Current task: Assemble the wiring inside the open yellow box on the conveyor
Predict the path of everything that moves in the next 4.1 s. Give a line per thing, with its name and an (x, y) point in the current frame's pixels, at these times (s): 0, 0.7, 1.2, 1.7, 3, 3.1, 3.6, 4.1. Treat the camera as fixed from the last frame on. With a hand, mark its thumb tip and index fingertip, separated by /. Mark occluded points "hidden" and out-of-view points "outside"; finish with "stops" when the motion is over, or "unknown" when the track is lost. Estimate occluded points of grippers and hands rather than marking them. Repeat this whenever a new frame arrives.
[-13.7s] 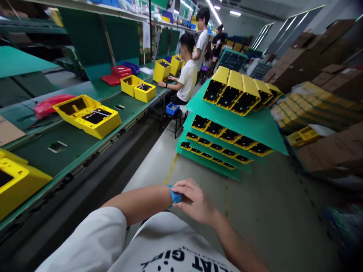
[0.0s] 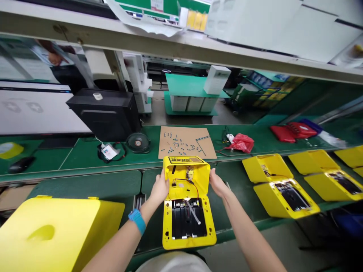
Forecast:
small green circuit board: hidden hidden (190, 149) (180, 170) (168, 213) (170, 212) (172, 209) (173, 209)
gray ribbon cable: (193, 212) (193, 212) (193, 212) (193, 212) (180, 207) (182, 206) (176, 209) (176, 210)
right hand: (213, 169)/(202, 169) (203, 166)/(200, 167) (189, 151)/(189, 148) (184, 168)/(182, 171) (187, 206)/(185, 206) (184, 207)/(183, 205) (177, 213)/(175, 215) (178, 213)/(177, 216)

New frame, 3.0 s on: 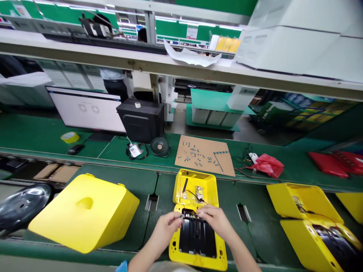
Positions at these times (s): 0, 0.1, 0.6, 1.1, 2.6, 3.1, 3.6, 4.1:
left hand: (183, 222)/(185, 223) (184, 219)/(186, 219) (187, 217)/(186, 215) (186, 219)/(187, 216) (187, 219)/(188, 216) (187, 219)/(189, 215) (187, 220)/(191, 219) (188, 218)/(188, 216)
right hand: (201, 216)/(198, 215) (198, 216)/(196, 214) (190, 219)/(188, 222) (191, 220)/(190, 223) (193, 220)/(191, 223) (192, 220)/(191, 223) (192, 221)/(191, 224) (191, 217)/(190, 221)

